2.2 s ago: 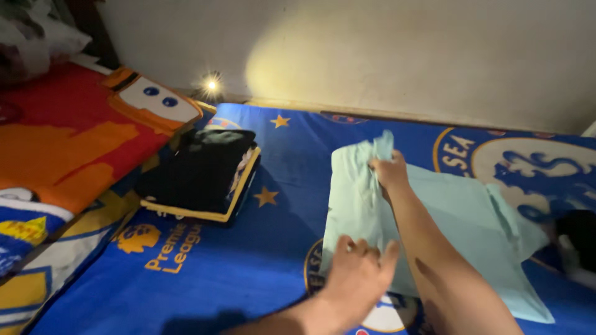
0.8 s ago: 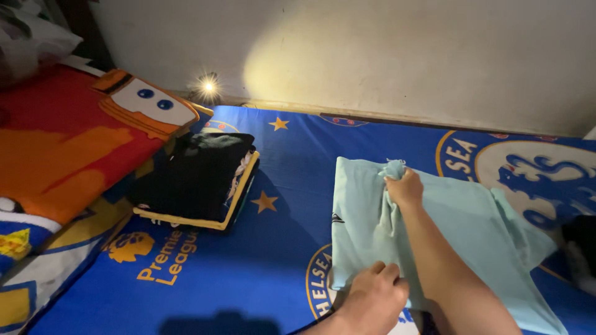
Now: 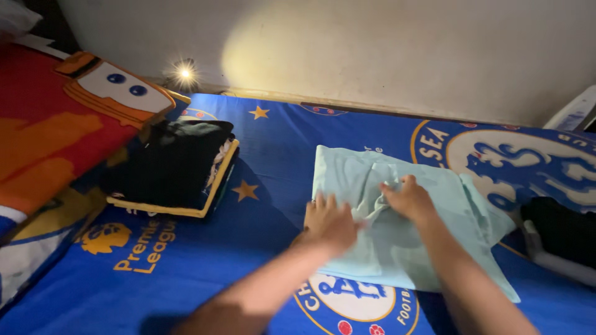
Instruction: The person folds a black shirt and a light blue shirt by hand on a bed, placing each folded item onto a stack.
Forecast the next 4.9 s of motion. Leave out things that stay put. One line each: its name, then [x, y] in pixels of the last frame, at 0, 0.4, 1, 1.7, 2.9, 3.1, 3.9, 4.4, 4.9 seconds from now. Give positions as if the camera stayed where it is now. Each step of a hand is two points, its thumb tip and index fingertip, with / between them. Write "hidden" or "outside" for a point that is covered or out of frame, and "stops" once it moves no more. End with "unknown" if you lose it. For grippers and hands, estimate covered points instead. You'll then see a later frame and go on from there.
light blue shirt: [405, 221] [401, 220] [404, 224] [402, 221] [402, 229] [389, 226] [395, 222] [355, 214] [352, 209]
left hand: [363, 224]/[342, 204] [349, 193]/[331, 172] [352, 180]/[334, 155] [342, 171]/[333, 150] [351, 178]/[358, 167] [433, 271]/[434, 260] [469, 271]/[460, 260] [373, 262]/[372, 250] [378, 265]/[378, 253]
right hand: [381, 189]/[405, 178] [412, 213]/[413, 206] [412, 181]/[416, 183] [411, 175]/[420, 176] [434, 193]/[444, 188] [460, 200]/[476, 214] [446, 175]/[458, 172] [340, 171]/[342, 160] [335, 174]/[333, 161]

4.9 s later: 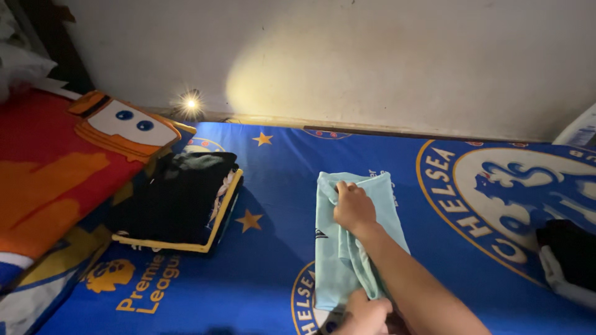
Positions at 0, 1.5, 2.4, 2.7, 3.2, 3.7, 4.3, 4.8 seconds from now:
light blue shirt: [359, 240] [374, 259] [370, 256] [362, 249] [362, 253] [361, 248] [374, 247] [364, 252]
left hand: [389, 302]/[389, 287] [364, 303]/[348, 273] [367, 247]/[342, 220] [298, 241]/[292, 240] [292, 241]/[279, 234] [288, 188]/[281, 190] [386, 227]/[391, 214] [340, 263]/[347, 250]
right hand: [340, 203]/[338, 189] outside/[418, 313] [390, 257]/[389, 251] [389, 264]/[385, 253] [385, 264]/[383, 254] [385, 263]/[383, 252] [408, 241]/[405, 240] [395, 251]/[399, 236]

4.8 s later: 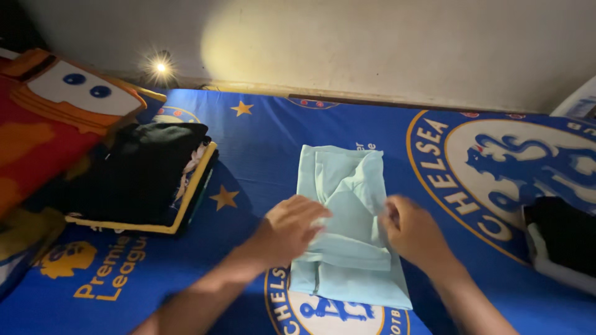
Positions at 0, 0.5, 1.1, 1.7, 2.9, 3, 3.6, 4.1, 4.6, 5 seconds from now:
light blue shirt: [346, 225] [349, 220] [348, 220] [352, 202] [350, 205] [351, 201] [352, 197] [348, 193] [350, 197] [363, 138]
left hand: [320, 236]/[328, 223] [334, 244]/[350, 222] [295, 235]/[335, 217] [323, 209]/[328, 210] [313, 160]/[299, 176] [315, 159]/[301, 173] [308, 210]/[290, 197] [341, 212]/[331, 179] [320, 167]/[293, 165] [324, 137]/[319, 124]
right hand: [380, 223]/[385, 208] [377, 152]/[383, 141] [395, 245]/[357, 219] [389, 216]/[374, 225] [391, 168]/[397, 183] [392, 168]/[397, 182] [395, 214]/[402, 209] [367, 211]/[375, 180] [390, 172]/[388, 183] [410, 149]/[407, 145]

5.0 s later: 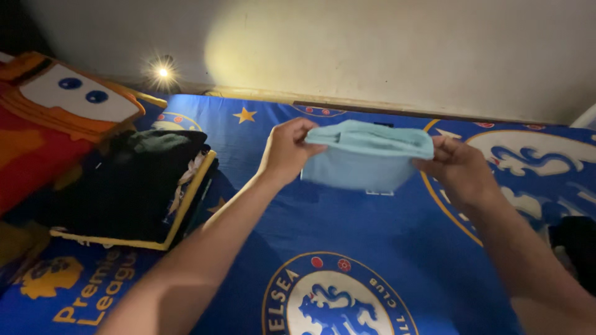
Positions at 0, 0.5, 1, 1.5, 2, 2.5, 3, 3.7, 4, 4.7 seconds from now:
light blue shirt: [365, 154] [350, 207] [348, 199] [330, 241] [327, 230] [340, 244] [342, 242] [344, 223] [350, 224] [360, 223]
left hand: [323, 154]/[319, 140] [296, 210]/[285, 214] [311, 171]/[306, 160] [299, 191]/[274, 189] [322, 203]/[297, 163] [287, 213]/[263, 201] [312, 226]/[286, 205] [351, 235]/[323, 189] [332, 214]/[304, 177] [327, 203]/[345, 205]
right hand: [415, 168]/[412, 163] [402, 225]/[405, 224] [387, 197]/[412, 186] [408, 258]/[412, 261] [362, 237]/[370, 236] [411, 239]/[414, 256] [385, 229]/[398, 217] [356, 233]/[369, 198] [387, 213]/[407, 193] [397, 220]/[389, 225]

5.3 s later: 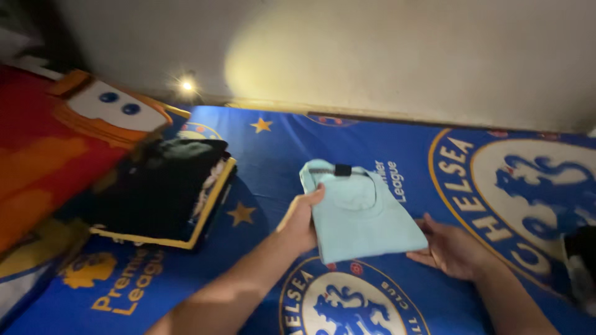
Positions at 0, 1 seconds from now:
light blue shirt: [357, 213] [137, 153]
left hand: [320, 183]/[341, 187] [79, 153]/[107, 133]
right hand: [424, 215]/[402, 227] [357, 231]/[352, 233]

